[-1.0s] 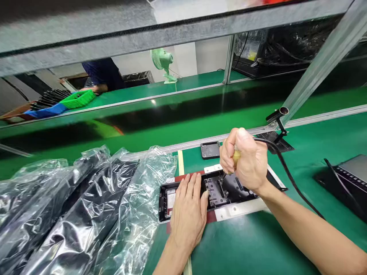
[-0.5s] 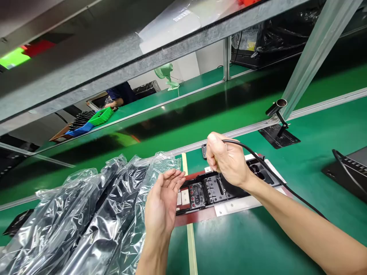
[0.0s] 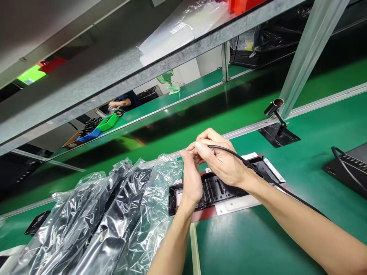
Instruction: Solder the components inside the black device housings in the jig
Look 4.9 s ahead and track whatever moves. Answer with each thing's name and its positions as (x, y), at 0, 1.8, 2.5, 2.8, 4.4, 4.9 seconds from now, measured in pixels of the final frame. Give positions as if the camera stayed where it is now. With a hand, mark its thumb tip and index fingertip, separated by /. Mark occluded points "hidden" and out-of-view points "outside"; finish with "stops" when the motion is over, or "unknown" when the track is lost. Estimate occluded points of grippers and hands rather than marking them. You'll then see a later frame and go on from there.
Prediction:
left hand: (182, 148)/(208, 144) (194, 136)/(200, 130) unknown

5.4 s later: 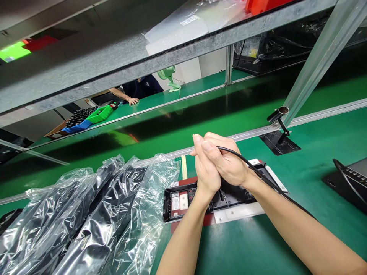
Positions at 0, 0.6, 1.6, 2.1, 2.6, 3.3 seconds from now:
right hand: (202, 143)/(194, 160) (202, 143)/(193, 159) (204, 142)/(192, 156) (204, 141)/(192, 133) (204, 140)/(188, 142) (203, 140)/(190, 150)

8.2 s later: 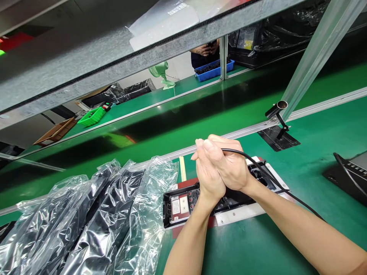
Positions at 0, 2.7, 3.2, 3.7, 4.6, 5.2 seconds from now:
yellow-handled soldering iron: (221, 170) (222, 171) (222, 171) (222, 170) (218, 170) (210, 173)
right hand: (203, 141)/(194, 161) (205, 142)/(194, 161) (204, 143)/(194, 162) (206, 142)/(196, 163) (207, 141)/(199, 162) (211, 138)/(216, 166)

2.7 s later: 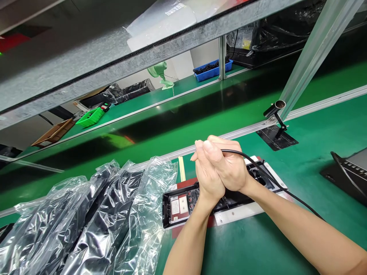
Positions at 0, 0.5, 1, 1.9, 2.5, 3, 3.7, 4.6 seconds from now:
yellow-handled soldering iron: (220, 170) (220, 171) (220, 170) (216, 170) (208, 173) (208, 174) (208, 175) (204, 177)
right hand: (203, 142)/(192, 161) (202, 143)/(193, 162) (204, 142)/(194, 163) (205, 141)/(197, 162) (208, 138)/(214, 165) (206, 141)/(214, 168) (206, 144)/(215, 170) (199, 145)/(213, 173)

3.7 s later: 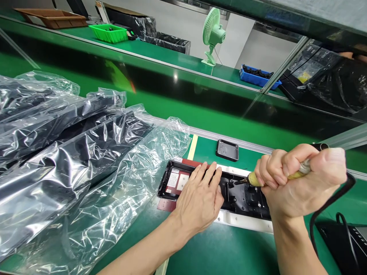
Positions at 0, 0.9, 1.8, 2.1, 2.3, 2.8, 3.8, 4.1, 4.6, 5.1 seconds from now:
right hand: (315, 141)/(292, 176) (321, 138)/(291, 177) (325, 139)/(295, 179) (318, 141)/(294, 178) (318, 142)/(294, 178) (319, 141)/(294, 178) (309, 145)/(292, 179) (311, 145)/(293, 179) (312, 146)/(293, 180) (316, 144)/(292, 178)

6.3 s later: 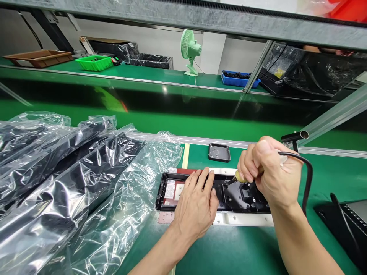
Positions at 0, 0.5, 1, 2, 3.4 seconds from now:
yellow-handled soldering iron: (249, 171) hidden hidden (324, 132) (324, 132)
long black device housing: (221, 194) (221, 194) (221, 194) (221, 194) (228, 189)
left hand: (212, 190)/(214, 171) (211, 191)/(213, 172) (210, 191)/(215, 172) (208, 195)/(215, 174) (122, 204)/(118, 191)

